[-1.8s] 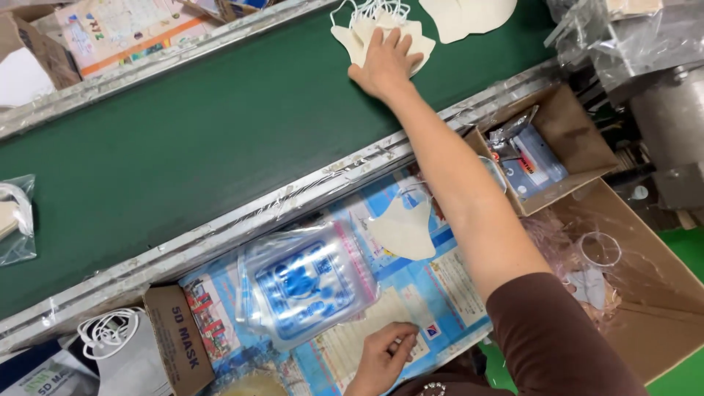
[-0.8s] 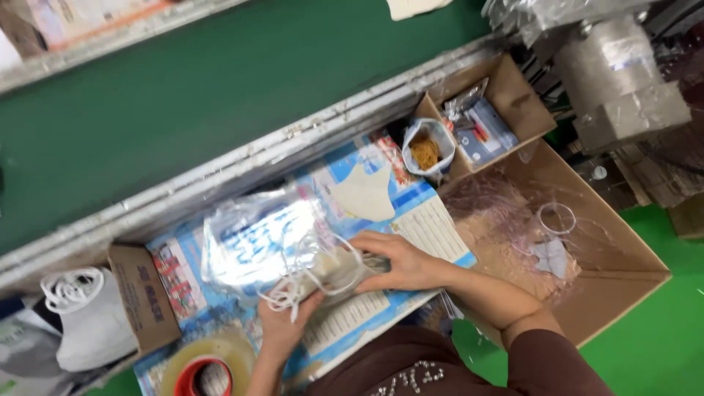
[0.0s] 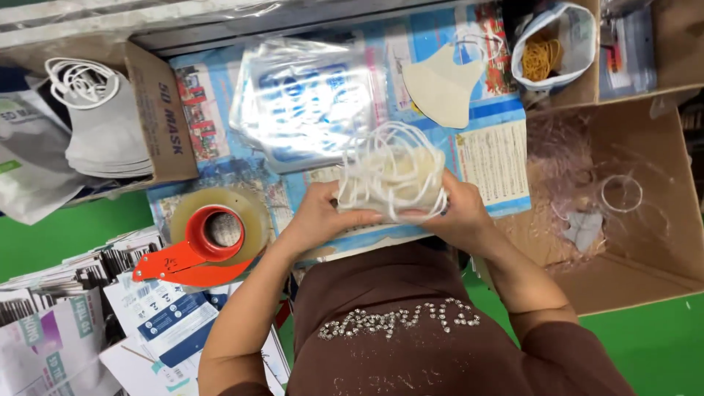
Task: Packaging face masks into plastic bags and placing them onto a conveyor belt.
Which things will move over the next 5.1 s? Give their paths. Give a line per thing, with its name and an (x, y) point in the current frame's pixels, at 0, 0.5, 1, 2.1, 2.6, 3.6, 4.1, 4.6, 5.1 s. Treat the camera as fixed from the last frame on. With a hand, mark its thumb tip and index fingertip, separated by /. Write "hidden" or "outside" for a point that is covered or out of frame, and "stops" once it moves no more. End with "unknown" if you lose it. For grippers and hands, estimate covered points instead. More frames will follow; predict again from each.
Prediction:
stack of cream face masks: (392, 181) (384, 222) (408, 204) (403, 108) (410, 149) (391, 214) (392, 202) (404, 239) (393, 211)
clear plastic bag: hidden hidden hidden (314, 111) (325, 142) (392, 210) (396, 197) (403, 230) (391, 202)
left hand: (373, 223)/(374, 198) (389, 222)/(392, 197) (389, 220)/(395, 199) (363, 102)/(360, 97) (388, 185)/(388, 171) (419, 229)/(411, 200) (389, 198)/(384, 185) (407, 210)/(403, 152) (377, 185)/(392, 172)
right hand: (404, 217)/(413, 172) (405, 210)/(403, 183) (422, 217)/(420, 188) (400, 127)/(404, 107) (404, 169)/(397, 151) (424, 227)/(416, 213) (491, 168)/(506, 161) (413, 171)/(417, 145) (698, 200)/(690, 213)

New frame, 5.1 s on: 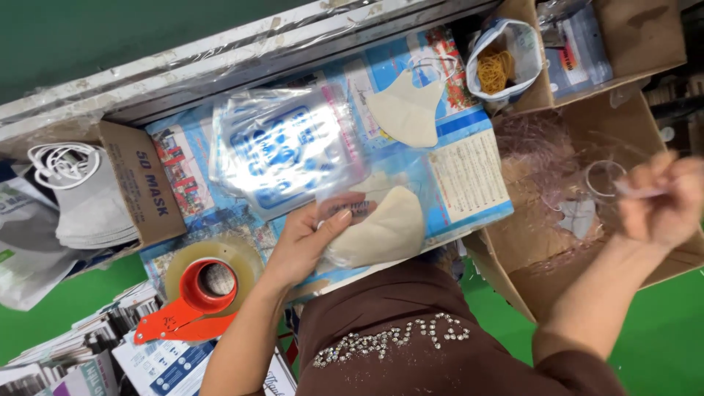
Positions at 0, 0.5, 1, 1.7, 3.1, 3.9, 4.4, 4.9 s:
stack of cream face masks: (380, 231) (408, 237) (411, 269) (394, 204) outside stops
clear plastic bag: (376, 222) (398, 228) (405, 271) (390, 201) outside stops
stack of cream face masks: hidden hidden hidden hidden outside (358, 196) (365, 204) (367, 244)
left hand: (348, 215)/(363, 199) (369, 216)/(384, 201) (344, 244)/(358, 243) (333, 199)/(323, 194) (414, 201)/(422, 199) (358, 221)/(338, 179) (343, 254)/(349, 213) (369, 242)/(367, 216)
right hand: (656, 180)/(652, 193) (472, 218)/(467, 198) (439, 218)/(435, 220) (441, 150)/(443, 139) outside (377, 218)/(372, 164) (379, 226)/(379, 189) (372, 225)/(367, 197)

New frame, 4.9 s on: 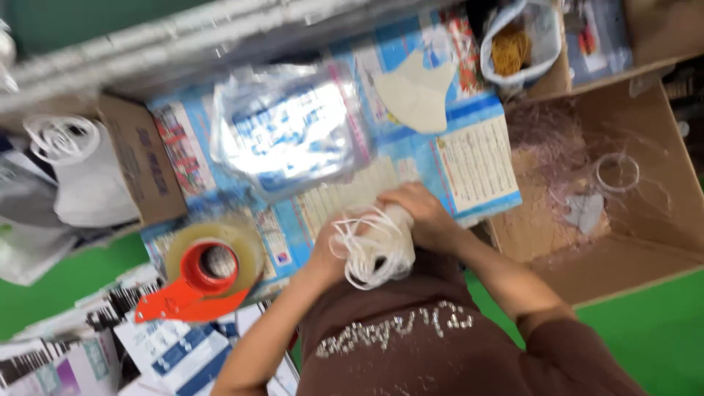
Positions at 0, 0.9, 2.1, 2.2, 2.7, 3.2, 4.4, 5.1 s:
stack of cream face masks: (376, 242) (381, 96) (378, 202) (390, 208) (386, 195) (398, 226) (391, 227) (392, 249)
clear plastic bag: hidden (291, 119) (378, 199) (389, 204) (388, 184) (394, 218) (388, 215) (390, 247)
left hand: (379, 240)/(378, 214) (323, 110)/(318, 105) (382, 217)/(368, 183) (382, 223)/(373, 194) (367, 195)/(354, 189) (382, 205)/(366, 146) (361, 201)/(375, 168) (328, 241)/(334, 232)
right hand: (382, 222)/(377, 193) (367, 129)/(368, 105) (402, 216)/(387, 196) (411, 210)/(397, 191) (426, 167)/(426, 160) (378, 165)/(374, 142) (445, 196)/(432, 169) (433, 194)/(424, 193)

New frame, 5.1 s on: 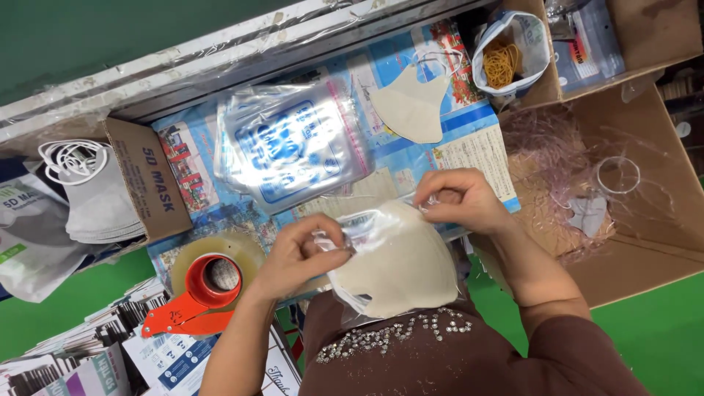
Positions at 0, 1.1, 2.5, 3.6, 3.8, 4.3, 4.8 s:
stack of cream face masks: (396, 264) outside outside outside outside hidden hidden
clear plastic bag: (394, 262) outside outside outside outside hidden hidden
stack of cream face masks: hidden outside outside outside outside (345, 202) (345, 202)
left hand: (331, 254)/(337, 245) (423, 192)/(426, 184) (431, 200)/(435, 193) (428, 201)/(432, 195) (400, 182)/(390, 150) (352, 219)/(334, 181) (299, 214)/(347, 210)
right hand: (432, 207)/(424, 206) outside outside outside outside (374, 230)/(369, 169) (372, 227)/(370, 192)

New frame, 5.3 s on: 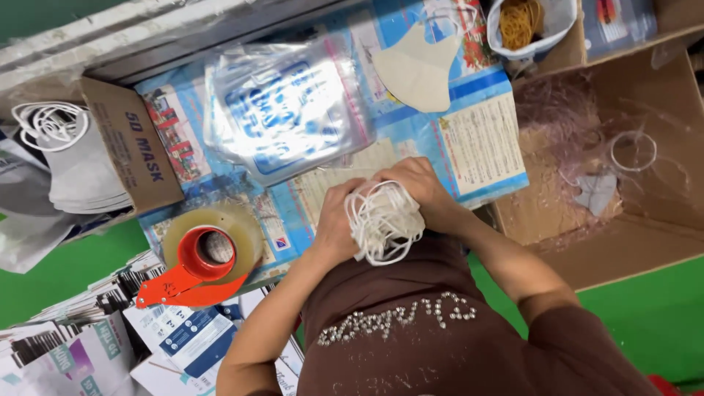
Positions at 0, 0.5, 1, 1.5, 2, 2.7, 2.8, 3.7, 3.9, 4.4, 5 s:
stack of cream face masks: (385, 218) (390, 242) (411, 89) (375, 116) (401, 147) (361, 151) (369, 145) (359, 216) (352, 229) (360, 208) (374, 220)
clear plastic bag: hidden hidden (282, 114) (271, 115) (280, 136) (274, 156) (279, 162) (368, 209) (362, 219) (373, 196) (375, 202)
left hand: (384, 225)/(376, 190) (392, 236)/(402, 212) (329, 131)/(317, 112) (312, 133)/(311, 128) (282, 136)/(280, 134) (332, 181)/(329, 174) (345, 191)/(341, 184) (358, 230)/(349, 194) (379, 230)/(364, 204) (356, 209)/(347, 197) (370, 221)/(363, 208)
right hand: (386, 216)/(381, 181) (392, 218)/(387, 175) (392, 131)/(389, 116) (374, 145)/(374, 114) (396, 166)/(392, 131) (367, 163)/(362, 134) (368, 169)/(364, 138) (392, 219)/(382, 197) (385, 217)/(374, 203) (421, 173)/(427, 165) (460, 152)/(461, 147)

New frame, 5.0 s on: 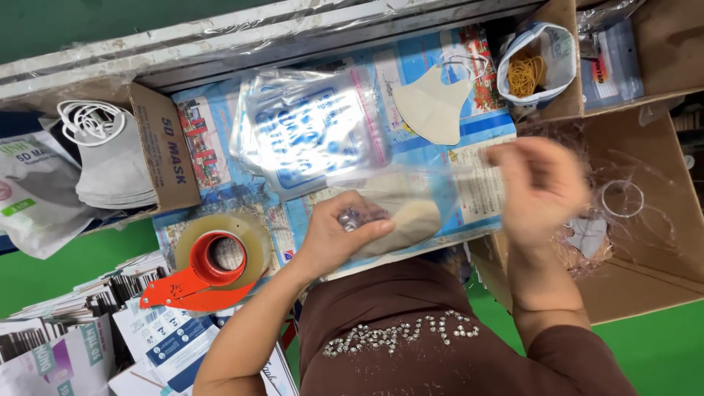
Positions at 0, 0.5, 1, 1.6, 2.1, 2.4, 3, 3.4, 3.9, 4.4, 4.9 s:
stack of cream face masks: (398, 223) (406, 248) (395, 233) (420, 261) (413, 265) (419, 226) outside outside outside hidden hidden
clear plastic bag: (396, 209) (400, 241) (392, 224) (419, 245) (412, 263) (417, 225) outside outside outside hidden hidden
stack of cream face masks: hidden hidden hidden hidden hidden hidden outside outside outside (361, 182) (382, 194)
left hand: (388, 228)/(381, 215) (392, 227)/(371, 167) (366, 207)/(380, 195) (387, 223)/(404, 205) (346, 243)/(359, 241) (368, 221)/(363, 218) (386, 182)/(390, 173) (399, 209)/(401, 201) (387, 208)/(382, 182) (367, 206)/(345, 170) (364, 244)/(368, 208)
right hand: (481, 166)/(483, 162) (386, 187)/(376, 158) (646, 199)/(643, 208) (455, 221)/(445, 203) (459, 223)/(454, 225) (465, 183)/(472, 166) (433, 123)/(443, 89) outside outside (382, 219)/(382, 155) (397, 225)/(398, 191)

